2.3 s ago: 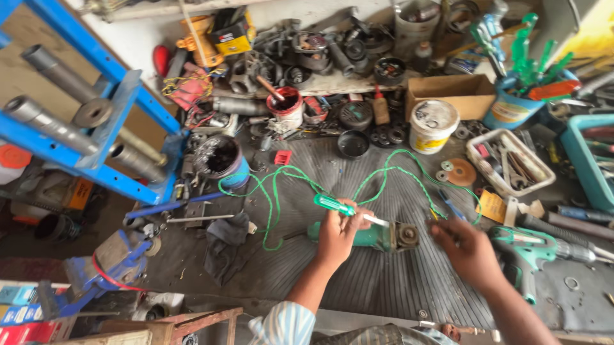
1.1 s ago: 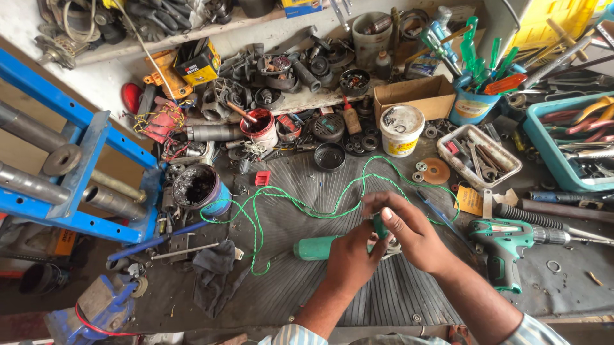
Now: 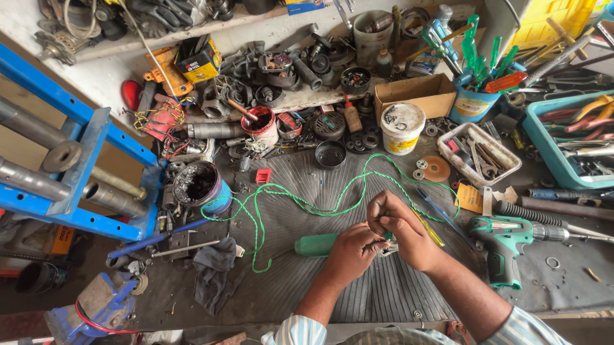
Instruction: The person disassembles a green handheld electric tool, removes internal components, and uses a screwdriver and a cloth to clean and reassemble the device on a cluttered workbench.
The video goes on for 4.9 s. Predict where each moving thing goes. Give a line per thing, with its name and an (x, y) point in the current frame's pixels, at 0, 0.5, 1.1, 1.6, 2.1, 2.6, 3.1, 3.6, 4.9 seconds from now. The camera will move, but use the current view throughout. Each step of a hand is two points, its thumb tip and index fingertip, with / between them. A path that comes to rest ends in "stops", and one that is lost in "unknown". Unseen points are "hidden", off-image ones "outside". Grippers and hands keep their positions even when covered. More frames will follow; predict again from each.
left hand: (388, 247)/(380, 240) (379, 260)/(372, 222) (382, 264)/(373, 222) (384, 263)/(377, 222) (389, 246)/(384, 237) (389, 248)/(382, 237) (388, 247)/(382, 238) (384, 263)/(381, 218) (383, 262)/(378, 226)
right hand: (385, 221)/(378, 220) (389, 225)/(385, 233) (395, 219)/(389, 235) (401, 212)/(392, 220) (394, 211)/(387, 224) (391, 219)/(384, 234) (392, 223)/(382, 235) (393, 225)/(384, 233) (384, 220)/(380, 222)

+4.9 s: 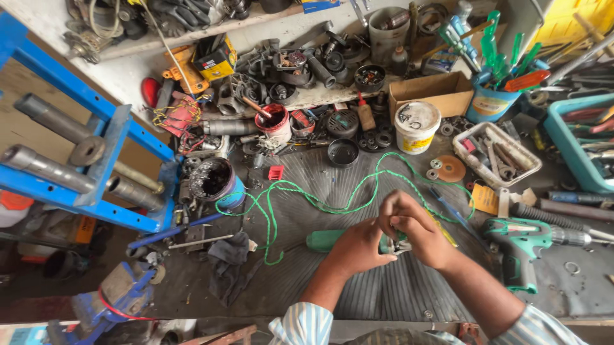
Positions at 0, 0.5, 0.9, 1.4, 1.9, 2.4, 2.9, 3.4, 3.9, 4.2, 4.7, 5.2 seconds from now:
green-handled screwdriver: (397, 234) (405, 232) (398, 238) (403, 228) (399, 226) stops
left hand: (394, 261)/(390, 225) (396, 239)/(404, 216) (425, 248)/(400, 229) (409, 242)/(408, 227) (401, 240)/(408, 229) (407, 244)/(395, 232) (405, 240)/(404, 228) (405, 240)/(407, 230) (404, 232)/(405, 221) (404, 237)/(408, 225) (402, 233)/(404, 226) (405, 238)/(399, 230)
right hand: (396, 219)/(392, 221) (430, 241)/(393, 214) (404, 248)/(407, 233) (400, 241)/(400, 235) (397, 241)/(395, 234) (395, 244)/(398, 235) (395, 245)/(394, 236) (397, 244)/(396, 236) (396, 246)/(396, 233) (397, 243)/(397, 238) (398, 243)/(396, 234) (399, 249)/(395, 238)

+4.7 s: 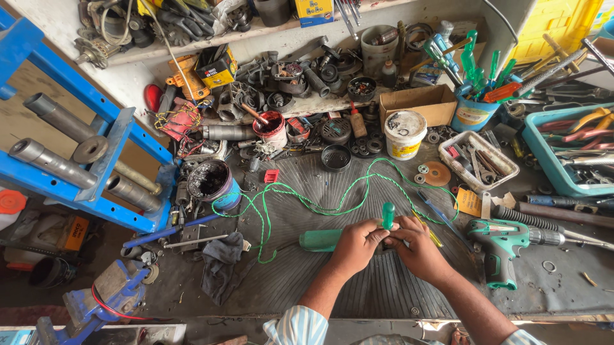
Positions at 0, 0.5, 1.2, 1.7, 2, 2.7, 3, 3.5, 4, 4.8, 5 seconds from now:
green-handled screwdriver: (388, 220) (387, 223) (357, 226) (331, 247) (333, 246) (334, 246) (336, 248) (340, 250) (403, 233) (399, 279) (400, 274)
left hand: (390, 231)/(392, 226) (392, 236)/(387, 229) (374, 238)/(369, 231) (348, 253)/(343, 251) (347, 253)/(344, 251) (350, 255)/(346, 253) (351, 256)/(347, 254) (358, 253)/(351, 248) (394, 249)/(394, 247) (388, 284)/(359, 281) (382, 274)/(360, 271)
right hand: (387, 244)/(385, 234) (388, 249)/(384, 238) (391, 253)/(389, 244) (393, 253)/(388, 244) (394, 253)/(389, 238) (379, 213)/(381, 203) (339, 149)/(340, 145) (412, 225)/(412, 213) (435, 258)/(432, 237) (401, 290)/(406, 275) (406, 284)/(411, 272)

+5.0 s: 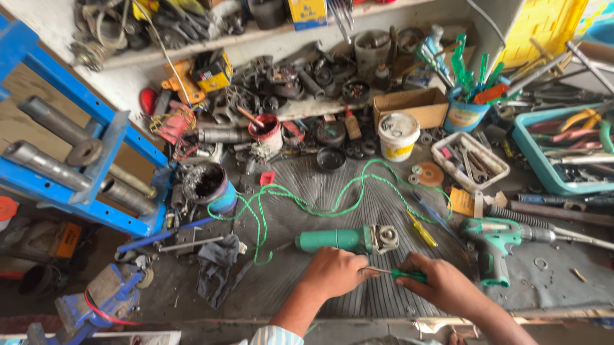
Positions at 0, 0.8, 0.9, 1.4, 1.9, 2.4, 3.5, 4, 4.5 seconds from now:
green-handled screwdriver: (396, 273) (393, 257) (392, 257) (389, 259) (390, 265) (401, 205) (382, 213) stops
left hand: (378, 274)/(356, 270) (370, 249)/(372, 249) (372, 249)/(372, 249) (387, 261)/(382, 244) (356, 240)/(360, 245) (383, 231)/(378, 224) (384, 223)/(380, 220) stops
right hand: (401, 283)/(407, 271) (412, 274)/(412, 260) (409, 274)/(413, 261) (398, 272)/(401, 262) (395, 277)/(402, 270) (416, 192)/(407, 186) (384, 196)/(375, 201) stops

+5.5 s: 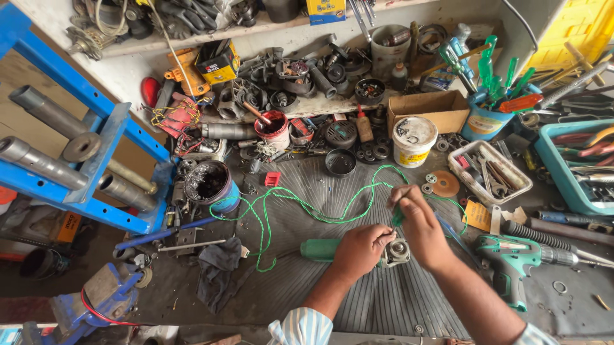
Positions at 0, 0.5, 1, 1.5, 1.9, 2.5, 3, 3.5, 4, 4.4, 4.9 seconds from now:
green-handled screwdriver: (396, 218) (400, 222) (397, 215) (396, 218) (398, 216) (402, 217) (394, 213) (404, 214) (407, 211) (402, 209) (396, 209)
right hand: (404, 202)/(395, 207) (402, 201)/(393, 197) (380, 229)/(391, 212) (384, 233)/(390, 214) (392, 229)/(386, 224) (388, 229)/(387, 217) (387, 229)/(392, 220) stops

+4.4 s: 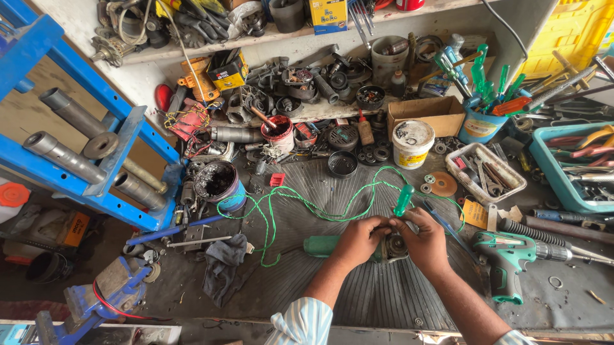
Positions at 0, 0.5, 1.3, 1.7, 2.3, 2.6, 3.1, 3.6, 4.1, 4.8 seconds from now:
green-handled screwdriver: (401, 206) (396, 207) (392, 209) (405, 214) (439, 206) (448, 217) (473, 222) (432, 221) (424, 227) (417, 240)
left hand: (389, 231)/(391, 222) (387, 230)/(388, 224) (390, 233)/(388, 220) (390, 235)/(391, 223) (386, 239)/(386, 234) (392, 240)/(393, 237) (342, 143)/(343, 134) (410, 247)/(413, 236) (411, 251)/(406, 241) (406, 266)/(407, 236)
right hand: (392, 223)/(395, 214) (389, 225)/(392, 214) (389, 228)/(393, 220) (391, 229)/(397, 222) (425, 217)/(422, 207) (433, 227)/(431, 215) (455, 223)/(457, 203) (449, 204)/(432, 220) (436, 212)/(420, 227) (424, 223)/(415, 227)

